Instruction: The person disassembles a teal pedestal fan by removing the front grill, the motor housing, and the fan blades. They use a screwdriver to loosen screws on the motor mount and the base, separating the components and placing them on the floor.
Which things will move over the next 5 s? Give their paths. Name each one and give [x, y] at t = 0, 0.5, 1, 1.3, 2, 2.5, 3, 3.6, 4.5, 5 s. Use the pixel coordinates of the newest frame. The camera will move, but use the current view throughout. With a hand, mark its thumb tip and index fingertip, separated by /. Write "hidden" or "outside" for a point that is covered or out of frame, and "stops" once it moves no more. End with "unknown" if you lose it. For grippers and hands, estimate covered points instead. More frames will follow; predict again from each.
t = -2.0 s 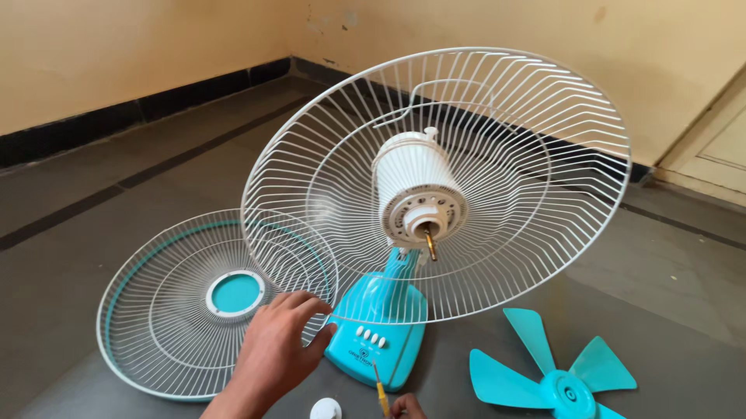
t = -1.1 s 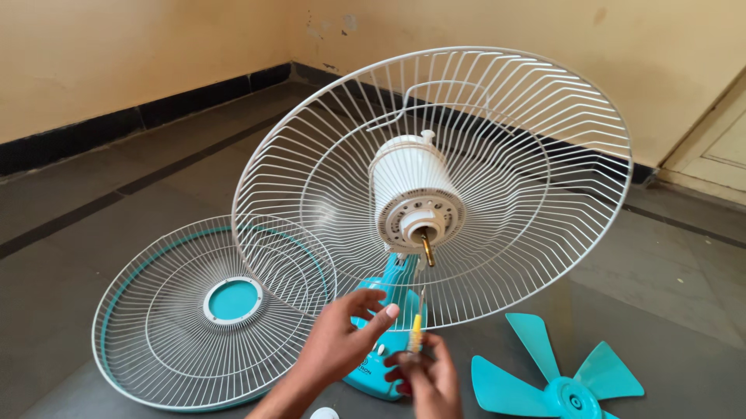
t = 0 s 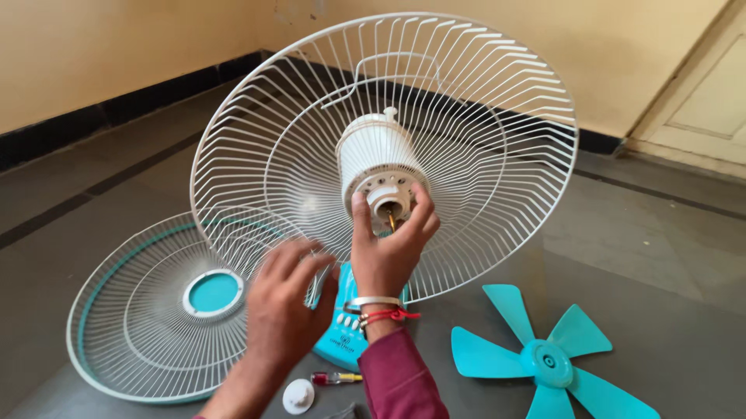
left hand: [334, 275]/[328, 260] [407, 119]/[435, 0] [395, 126]/[431, 7] [391, 127]/[431, 7] [392, 122]/[432, 10] [397, 127]/[434, 15] [374, 103]/[433, 21] [390, 126]/[434, 25] [360, 97]/[431, 13] [354, 89]/[428, 11]
right hand: [358, 197]/[412, 185] [363, 193]/[400, 187] [364, 197]/[395, 192] [361, 194]/[392, 192] [357, 195]/[400, 201] [365, 197]/[402, 212] [375, 191]/[401, 200] [371, 228]/[382, 186] [372, 220]/[387, 185] [341, 249]/[349, 231]

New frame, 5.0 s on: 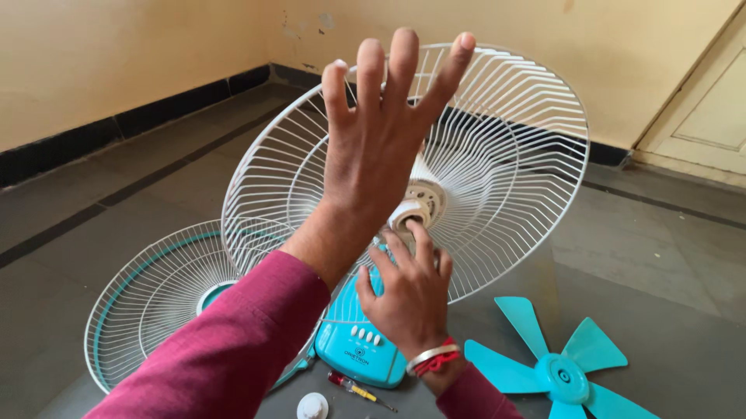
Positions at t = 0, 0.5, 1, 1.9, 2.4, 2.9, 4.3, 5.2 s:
right hand: [365, 265]/[373, 248] [355, 281]/[366, 241] [394, 281]/[398, 275] [354, 283]/[384, 225] [379, 283]/[416, 233] [406, 270]/[429, 212] [426, 212]/[426, 219] [435, 226]/[427, 230]

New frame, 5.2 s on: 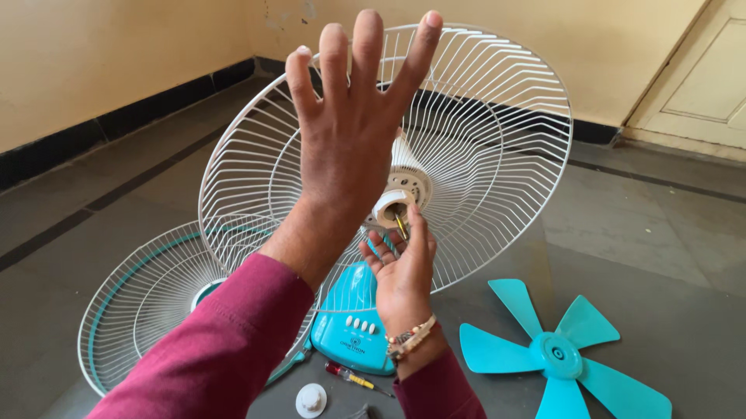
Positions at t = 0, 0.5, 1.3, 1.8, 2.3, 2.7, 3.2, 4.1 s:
white plastic ring nut: [393, 208] [391, 212] [397, 209] [389, 210] [392, 211] [391, 211] [390, 213] [368, 276]
right hand: [415, 208]/[409, 213] [376, 233]/[382, 196] [381, 209]/[412, 203] [359, 241]/[365, 217] [393, 212]/[416, 213] [374, 212]/[403, 192] [369, 233]/[372, 223] [402, 317]/[413, 306]

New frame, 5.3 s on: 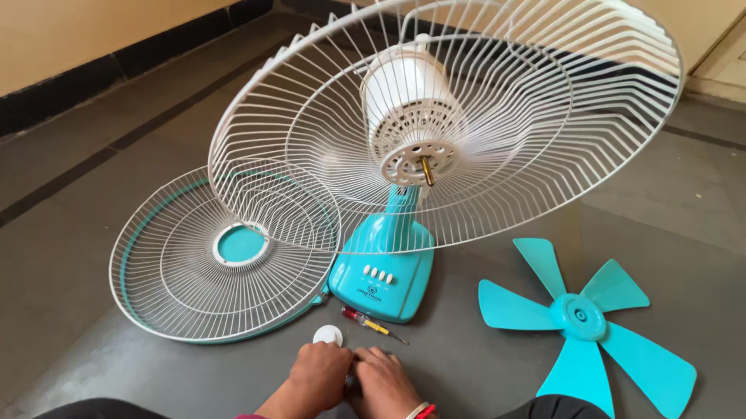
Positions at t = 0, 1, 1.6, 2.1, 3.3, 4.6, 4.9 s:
yellow and red screwdriver: [369, 324] [369, 324] [369, 324] [453, 300] [439, 336] stops
white plastic ring nut: hidden [470, 330] [490, 345] stops
white round blade cap: [328, 336] [328, 336] [334, 360] [437, 349] hidden [510, 360] [510, 360]
gray cloth: [343, 407] [343, 407] [343, 407] [343, 407] [398, 414] [201, 361] [215, 369]
white front wire grill with teal center: [240, 244] [240, 244] [240, 244] [240, 244] [240, 244] [227, 232] [236, 223]
left hand: [335, 383]/[336, 372] [327, 359]/[327, 332] [323, 359]/[329, 337] [420, 351]/[408, 333] outside/[377, 394] [224, 342]/[217, 328] [215, 344]/[222, 326]
right hand: [350, 392]/[348, 372] [462, 336]/[473, 335] [387, 352]/[391, 338] [480, 329]/[477, 326] [484, 340]/[486, 347] [243, 361]/[266, 319] [245, 362]/[267, 311]

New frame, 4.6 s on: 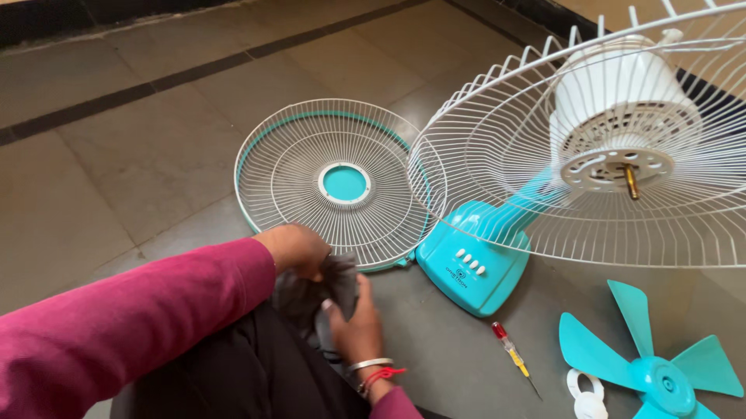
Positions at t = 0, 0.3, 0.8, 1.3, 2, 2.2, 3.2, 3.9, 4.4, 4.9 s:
white rear wire grill with open hub: [618, 151] [618, 151] [618, 151] [644, 150] [675, 183] [695, 223] outside outside outside outside
gray cloth: [317, 300] [321, 311] [381, 349] [381, 349] [381, 349] [381, 349] [381, 349] hidden hidden hidden
white front wire grill with teal center: [344, 183] [352, 177] [367, 178] stops
left hand: [314, 281]/[310, 267] [305, 280]/[313, 266] [363, 235]/[352, 215] [428, 115]/[426, 117] [419, 131]/[438, 142] [435, 146]/[454, 157] [443, 347]/[444, 380] outside outside outside
right hand: [329, 306]/[356, 276] [329, 307]/[358, 268] [537, 270]/[548, 264] [553, 165]/[709, 135] [589, 192]/[675, 187] [618, 233]/[703, 223] outside outside unknown

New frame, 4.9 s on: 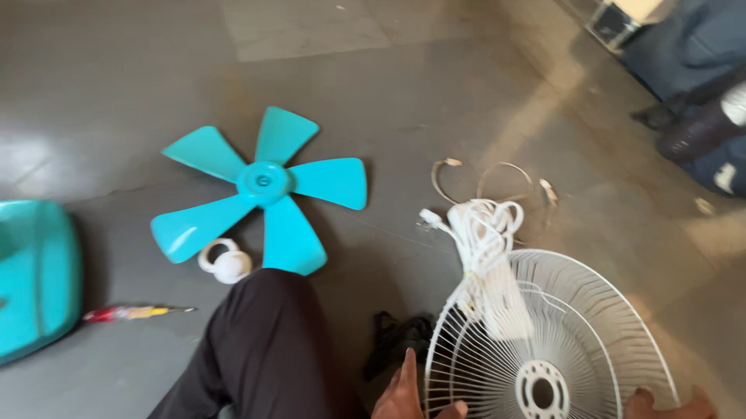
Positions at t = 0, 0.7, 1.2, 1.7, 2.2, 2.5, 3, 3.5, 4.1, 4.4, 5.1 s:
left hand: [459, 398]/[416, 348] outside outside outside outside outside outside unknown

